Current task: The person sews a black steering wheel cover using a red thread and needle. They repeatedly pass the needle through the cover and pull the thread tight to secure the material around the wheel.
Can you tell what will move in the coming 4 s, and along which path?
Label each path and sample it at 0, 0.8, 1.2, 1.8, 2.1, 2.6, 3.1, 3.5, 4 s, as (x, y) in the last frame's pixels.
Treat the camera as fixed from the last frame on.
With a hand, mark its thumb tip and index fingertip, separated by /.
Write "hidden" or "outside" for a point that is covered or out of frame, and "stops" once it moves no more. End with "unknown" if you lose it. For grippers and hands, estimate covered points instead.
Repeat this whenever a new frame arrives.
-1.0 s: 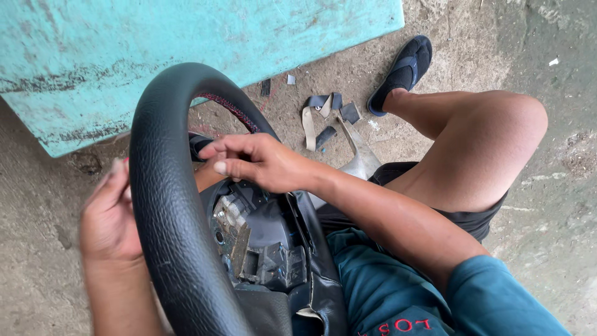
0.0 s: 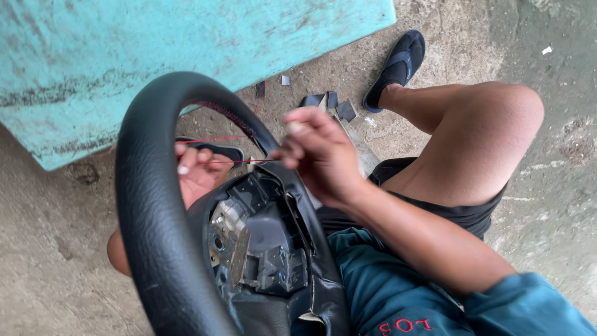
black steering wheel with cover: (219, 215) (235, 209) (233, 208) (224, 206) (227, 206) (225, 206) (225, 206) (226, 205) (230, 205)
needle with red thread: (250, 161) (273, 167) (267, 165) (263, 169) stops
left hand: (173, 151)/(184, 152) (250, 151)/(247, 139) (249, 151)/(250, 147) (249, 152)/(246, 151) (250, 153)/(249, 150) stops
right hand: (296, 129)/(292, 122) (315, 158)/(312, 144) (274, 151)/(270, 145) (286, 169)/(270, 158) (282, 170)/(270, 157) (279, 170)/(267, 155) stops

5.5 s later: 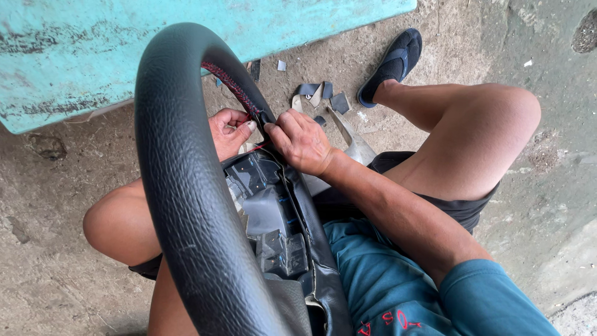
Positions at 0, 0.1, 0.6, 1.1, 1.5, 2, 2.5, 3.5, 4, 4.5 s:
black steering wheel with cover: (233, 187) (233, 187) (236, 183) (226, 188) (228, 187) (217, 188) (227, 186) (218, 189) (216, 187) (213, 185)
needle with red thread: (258, 146) (258, 146) (259, 140) (253, 141) (269, 132) (273, 134) (280, 102) (276, 107) (272, 110) (263, 106)
left hand: (252, 125)/(249, 122) (252, 125)/(250, 121) (249, 125)/(246, 120) (245, 126)/(244, 124) (238, 121)/(241, 119) (244, 122)/(246, 120) (244, 116)/(248, 119) (210, 116)/(221, 125) (202, 112)/(214, 121) (241, 113)/(237, 107)
right hand: (276, 142)/(267, 126) (275, 141)/(267, 126) (276, 148)/(268, 135) (271, 144)/(266, 132) (286, 161)/(294, 156) (262, 103)/(276, 106) (340, 79)/(341, 81) (325, 83)/(318, 97) (303, 72)/(302, 89) (270, 104)/(273, 102)

